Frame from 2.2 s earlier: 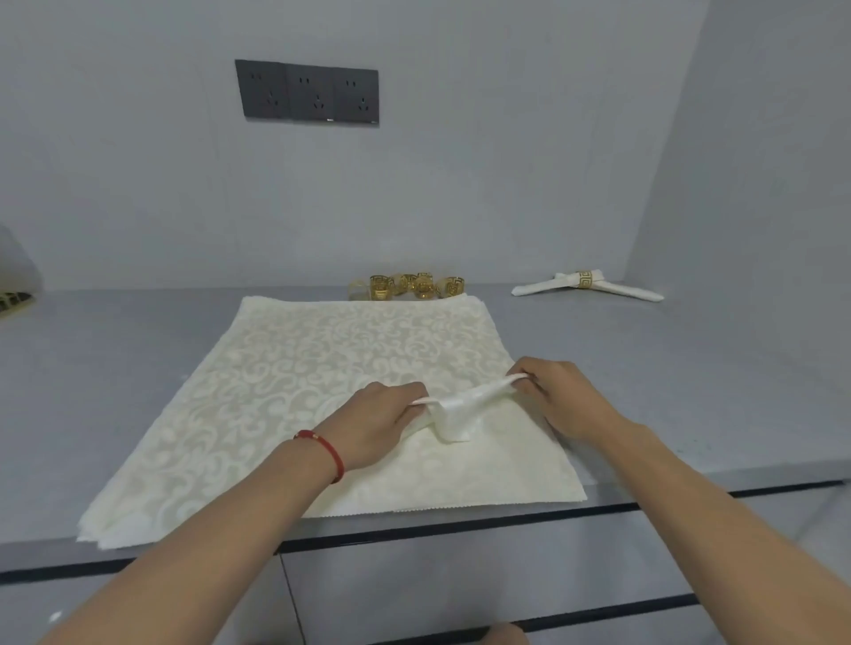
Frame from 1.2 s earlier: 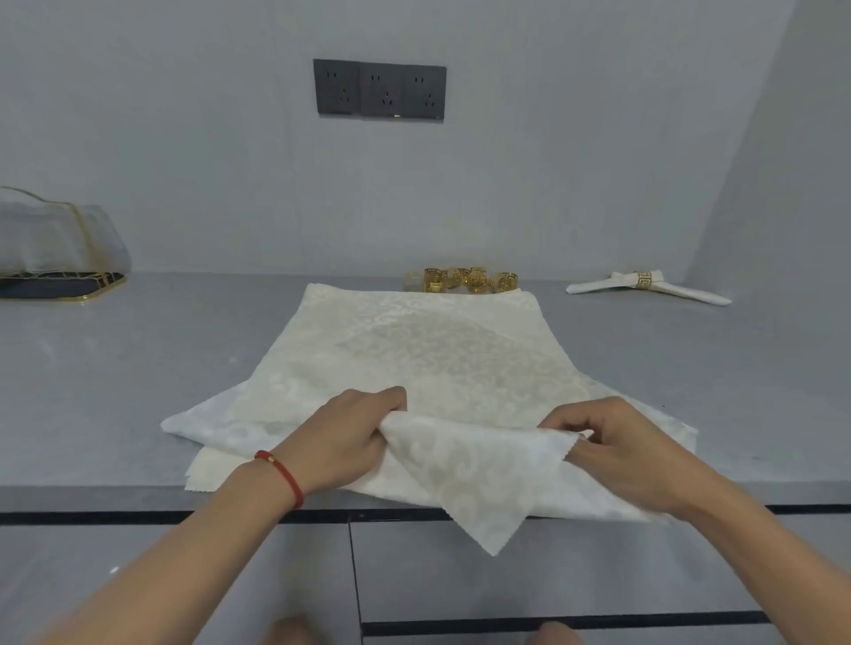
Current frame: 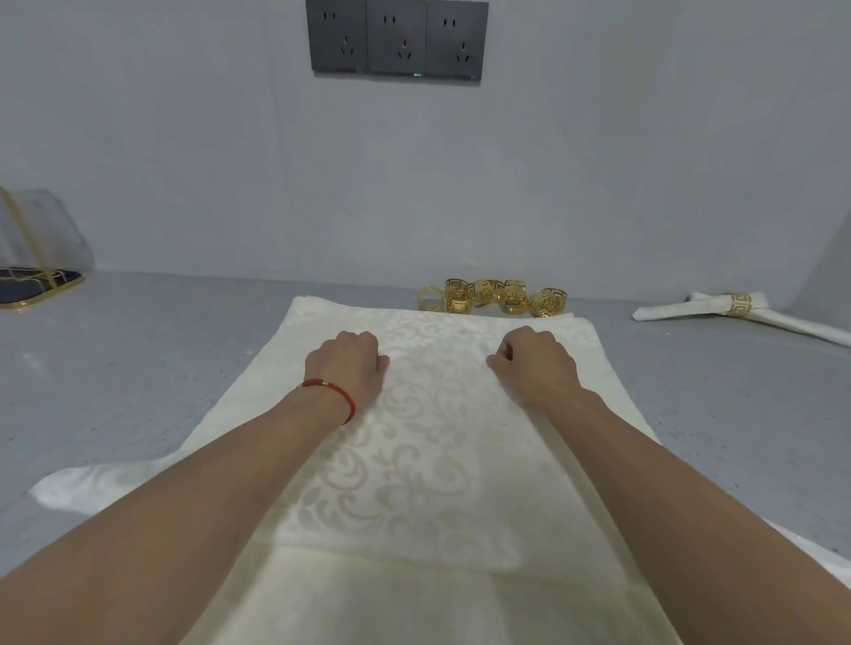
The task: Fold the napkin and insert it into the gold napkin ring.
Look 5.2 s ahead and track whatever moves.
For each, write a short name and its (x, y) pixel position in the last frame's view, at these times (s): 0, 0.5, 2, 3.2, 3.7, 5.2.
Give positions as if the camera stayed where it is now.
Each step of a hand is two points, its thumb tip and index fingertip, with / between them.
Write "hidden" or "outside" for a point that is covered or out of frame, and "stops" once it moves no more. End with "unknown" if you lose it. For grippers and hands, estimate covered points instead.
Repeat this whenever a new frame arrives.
cream patterned cloth napkin: (432, 452) (430, 451) (432, 447) (450, 457) stops
left hand: (376, 349)/(362, 361) (379, 350)/(359, 352) (435, 443)/(434, 396) (441, 337)/(445, 349) (423, 349)/(447, 351) (404, 370)/(432, 372)
right hand: (503, 359)/(508, 370) (494, 351)/(506, 353) (463, 343)/(463, 337) (471, 346)/(467, 361) (483, 356)/(464, 358) (507, 370)/(488, 365)

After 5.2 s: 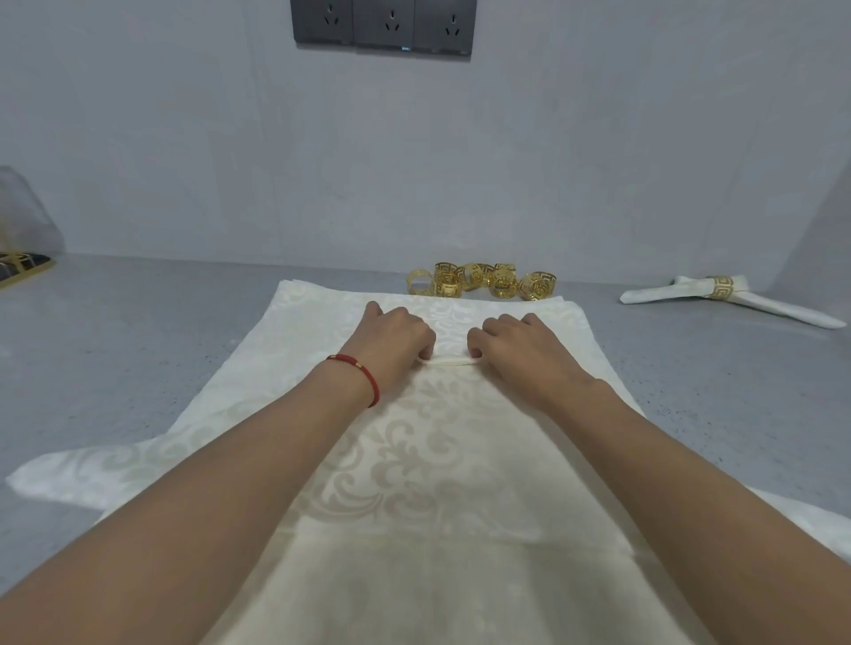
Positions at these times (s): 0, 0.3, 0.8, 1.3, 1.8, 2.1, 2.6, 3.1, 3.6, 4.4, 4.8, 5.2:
cream patterned cloth napkin: (445, 446) (443, 449) (446, 455) (445, 454) (447, 456) (449, 449) (451, 435) (452, 422) (451, 410) (452, 402) (452, 403) (457, 419)
left hand: (395, 354)/(423, 355) (402, 348)/(419, 358) (402, 362)/(418, 366) (390, 364)/(402, 375) (391, 369)/(408, 374) (392, 367)/(397, 367) (398, 373)/(407, 376) (394, 379)/(407, 380) (391, 372)/(403, 371) (392, 386)/(399, 388) (395, 387)/(401, 384) (392, 430)/(402, 420)
right hand: (499, 353)/(480, 348) (501, 357)/(493, 365) (515, 376)/(494, 378) (502, 366)/(496, 372) (501, 375)/(488, 378) (500, 373)/(503, 378) (505, 375)/(497, 377) (515, 387)/(503, 386) (517, 380)/(501, 379) (510, 390)/(505, 388) (513, 391)/(506, 387) (542, 432)/(515, 419)

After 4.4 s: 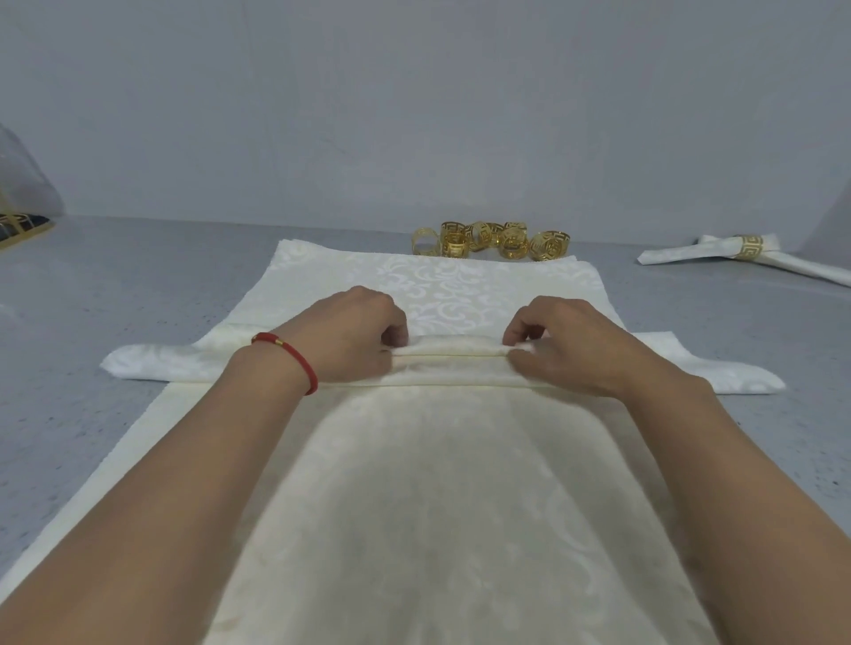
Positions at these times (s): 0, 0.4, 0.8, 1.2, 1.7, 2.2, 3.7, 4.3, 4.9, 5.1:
cream patterned cloth napkin: (455, 362) (455, 363) (459, 378) (456, 388) (457, 380) (431, 386) (496, 393) (488, 392) (470, 404) (464, 402)
left hand: (392, 345)/(400, 347) (396, 346)/(401, 343) (391, 389)/(402, 380) (431, 432)/(428, 378) (412, 405)/(405, 386) (405, 373)/(394, 378) (437, 365)/(431, 374) (437, 372)/(431, 371) (438, 374)/(431, 377) (438, 376)/(429, 380)
right hand: (516, 350)/(510, 348) (519, 351)/(512, 346) (548, 392)/(521, 379) (526, 387)/(509, 364) (532, 352)/(555, 327) (442, 345)/(438, 312) (514, 376)/(548, 368) (508, 368)/(537, 367) (493, 393)/(520, 382) (479, 393)/(502, 377)

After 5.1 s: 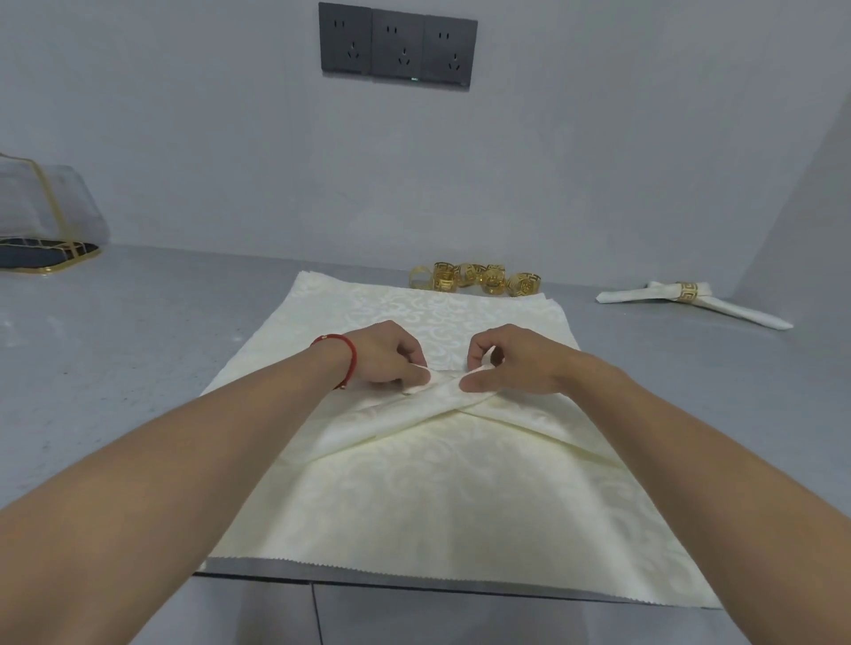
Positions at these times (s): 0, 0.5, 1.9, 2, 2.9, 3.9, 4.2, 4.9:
cream patterned cloth napkin: (448, 396) (450, 387) (456, 374) (459, 372) (388, 322) (398, 297) (408, 300) (433, 326)
gold napkin ring: (422, 277) (422, 277) (422, 277) (422, 277) (418, 274) (523, 302) (504, 305) (458, 317)
left hand: (429, 376)/(422, 380) (439, 387)/(419, 378) (449, 368)/(443, 362) (447, 362)/(444, 361) (364, 318)/(368, 318) (358, 326)/(357, 321) (375, 321)/(369, 319) (408, 342)/(405, 335)
right hand: (460, 388)/(478, 378) (462, 364)/(456, 349) (468, 379)/(465, 376) (472, 374)/(463, 373) (434, 270)/(428, 262) (520, 308)/(522, 312) (499, 311)/(516, 296) (449, 338)/(468, 318)

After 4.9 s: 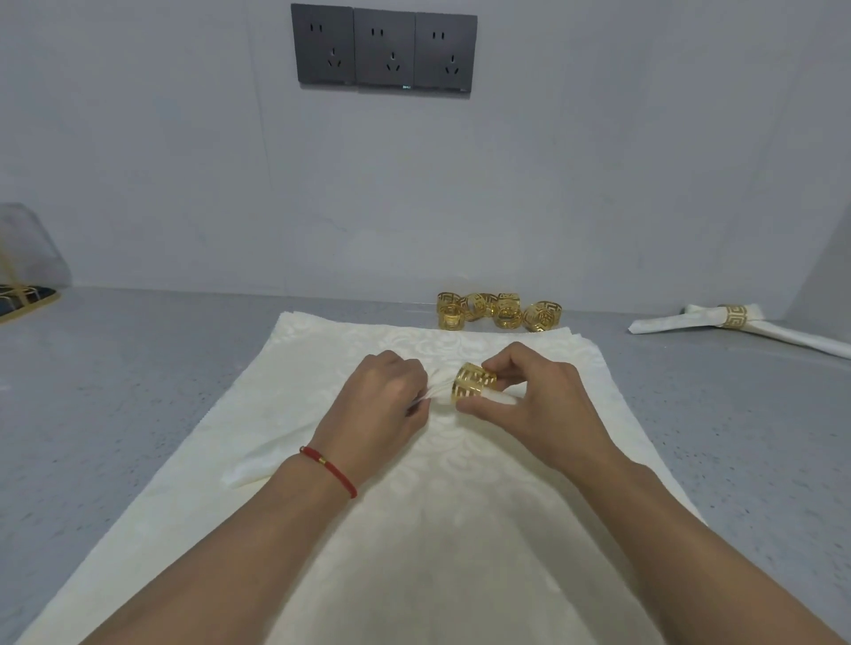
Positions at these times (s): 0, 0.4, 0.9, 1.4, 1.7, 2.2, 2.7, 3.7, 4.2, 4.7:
cream patterned cloth napkin: (439, 388) (446, 360) (460, 368) (470, 372) (467, 373) (438, 398) (461, 376) (436, 403) (431, 429) (462, 407)
gold napkin ring: (472, 386) (481, 361) (495, 370) (504, 378) (493, 377) (460, 393) (432, 376) (457, 401) (448, 428) (493, 398)
left hand: (408, 408)/(403, 404) (414, 373)/(408, 380) (420, 371)/(416, 391) (427, 369)/(423, 395) (432, 401)/(451, 368) (477, 408)/(468, 373) (454, 387)/(438, 362) (440, 398)/(441, 395) (425, 416)/(420, 397) (423, 371)/(433, 382)
right hand: (460, 405)/(484, 377) (473, 359)/(500, 369) (499, 366)/(502, 388) (496, 375)/(489, 380) (484, 374)/(485, 377) (471, 395)/(471, 398) (475, 367)/(479, 364) (479, 373)/(517, 409) (454, 436)/(457, 398) (492, 411)/(483, 378)

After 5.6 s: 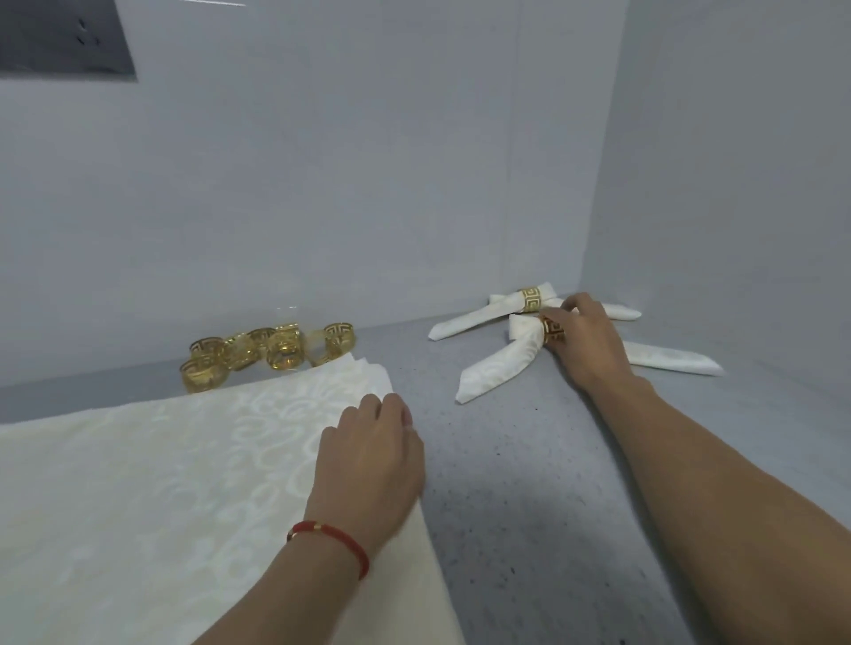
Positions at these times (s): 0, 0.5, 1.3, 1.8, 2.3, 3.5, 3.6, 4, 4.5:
cream patterned cloth napkin: (535, 335) (518, 311) stops
gold napkin ring: (551, 328) (533, 305) stops
cream patterned cloth napkin: (213, 505) (213, 505) (213, 505) (209, 555) (193, 519) (268, 540) (278, 536) (288, 528) (293, 521)
left hand: (404, 423)/(406, 426) (418, 415)/(416, 427) (315, 485)/(360, 448) outside outside outside outside outside (27, 510)/(6, 519)
right hand: (550, 344)/(545, 324) (537, 310)/(527, 296) (382, 577)/(372, 558) outside outside (222, 517)/(268, 570) (257, 484)/(277, 511) (272, 453)/(300, 460) (286, 436)/(302, 460)

